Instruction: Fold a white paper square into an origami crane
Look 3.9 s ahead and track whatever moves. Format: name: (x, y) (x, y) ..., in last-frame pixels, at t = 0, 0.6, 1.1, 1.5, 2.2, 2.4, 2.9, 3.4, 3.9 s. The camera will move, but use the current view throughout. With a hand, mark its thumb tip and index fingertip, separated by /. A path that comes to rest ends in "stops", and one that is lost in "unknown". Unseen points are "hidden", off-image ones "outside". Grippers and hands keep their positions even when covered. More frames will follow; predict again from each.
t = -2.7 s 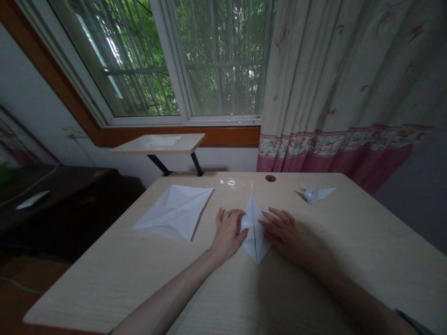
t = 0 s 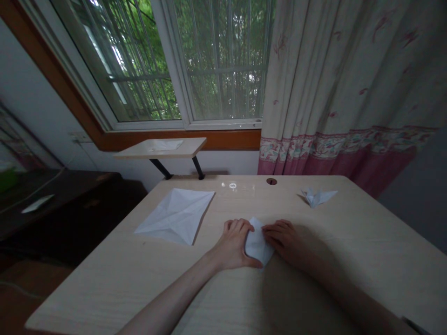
left hand: (263, 270)/(255, 233) (249, 233)/(253, 229) (248, 235)/(254, 228) (245, 232)/(251, 228) (240, 238)/(250, 228) (240, 241)/(250, 222) (243, 242)/(252, 222) (246, 234)/(252, 224) (246, 229)/(251, 222)
right hand: (268, 237)/(260, 235) (273, 233)/(265, 232) (268, 237)/(263, 240) (269, 250)/(264, 250) (263, 264)/(262, 259) (267, 247)/(262, 245) (271, 235)/(265, 228) stops

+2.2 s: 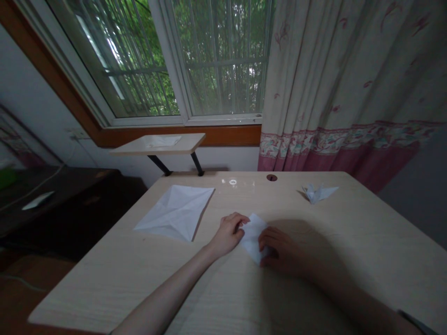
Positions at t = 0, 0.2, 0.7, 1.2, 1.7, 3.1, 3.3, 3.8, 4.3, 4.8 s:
left hand: (240, 233)/(250, 224) (239, 237)/(250, 218) (242, 238)/(251, 218) (245, 229)/(251, 220) (246, 225)/(251, 218) (255, 247)/(251, 224) (251, 241)/(252, 226) (242, 226)/(250, 225) (252, 241)/(254, 229) (253, 233)/(254, 233)
right hand: (263, 259)/(262, 255) (266, 243)/(262, 240) (271, 231)/(265, 224) (272, 231)/(264, 224) (271, 230)/(266, 225) (272, 232)/(259, 224) (272, 231)/(260, 224) (271, 231)/(261, 223) (272, 235)/(258, 227) (271, 239)/(259, 229)

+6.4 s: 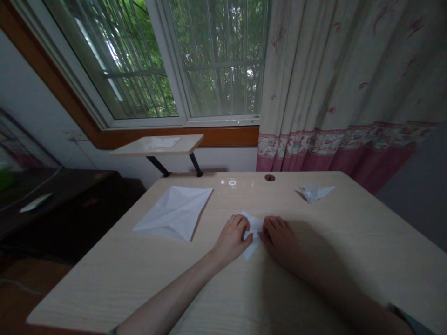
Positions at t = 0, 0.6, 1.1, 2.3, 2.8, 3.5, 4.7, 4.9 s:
left hand: (250, 234)/(250, 232) (240, 238)/(249, 233) (240, 237)/(252, 232) (246, 235)/(252, 233) (257, 245)/(251, 242) (257, 251)/(250, 241) (248, 238)/(255, 233) (258, 253)/(255, 234)
right hand: (267, 231)/(264, 230) (273, 233)/(266, 232) (277, 233)/(266, 230) (266, 237)/(258, 236) (269, 240)/(257, 231) (270, 237)/(258, 234) (273, 241)/(258, 237) (274, 242)/(259, 234)

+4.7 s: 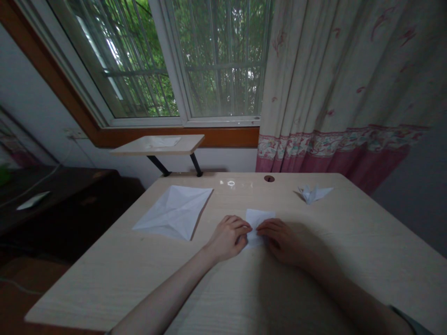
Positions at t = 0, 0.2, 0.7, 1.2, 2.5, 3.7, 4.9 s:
left hand: (247, 237)/(255, 233) (257, 252)/(255, 234) (248, 240)/(256, 233) (247, 236)/(257, 232) (248, 237)/(256, 230) (242, 237)/(255, 232) (246, 238)/(251, 234)
right hand: (272, 241)/(258, 236) (273, 242)/(258, 234) (266, 237)/(261, 238) (265, 235)/(261, 237) (265, 233)/(260, 233) (268, 239)/(255, 235) (266, 240)/(252, 233)

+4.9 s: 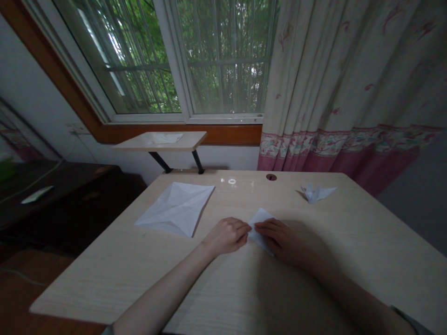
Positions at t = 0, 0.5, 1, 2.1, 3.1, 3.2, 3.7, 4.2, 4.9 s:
partly folded white origami paper: (259, 230) (260, 230) (261, 228) (257, 218) (254, 219) (254, 219) (256, 229) (252, 240) (254, 226)
left hand: (247, 236)/(252, 232) (244, 227)/(250, 225) (246, 230)/(253, 227) (247, 222)/(247, 217) (246, 226)/(249, 220) (246, 226)/(249, 220) (242, 223)/(244, 221) (242, 221)/(243, 223) (243, 220)/(247, 218)
right hand: (267, 239)/(254, 231) (261, 263)/(254, 227) (268, 244)/(258, 230) (277, 224)/(269, 210) (267, 229)/(258, 219) (267, 230)/(258, 220) (265, 235)/(257, 232) (264, 242)/(256, 240) (266, 233)/(255, 223)

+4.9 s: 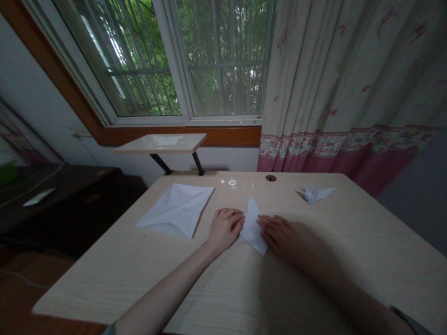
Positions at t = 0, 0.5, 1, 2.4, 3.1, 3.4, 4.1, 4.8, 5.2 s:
left hand: (243, 221)/(247, 219) (243, 224)/(246, 219) (242, 224)/(246, 220) (260, 252)/(256, 223) (260, 252)/(253, 213) (260, 252)/(253, 210) (259, 246)/(253, 215) (259, 248)/(251, 211) (257, 244)/(252, 212)
right hand: (266, 234)/(255, 224) (262, 255)/(256, 224) (263, 241)/(257, 227) (275, 223)/(266, 215) (275, 223)/(267, 218) (271, 223)/(264, 211) (271, 231)/(261, 216) (277, 222)/(270, 210) (273, 227)/(266, 220)

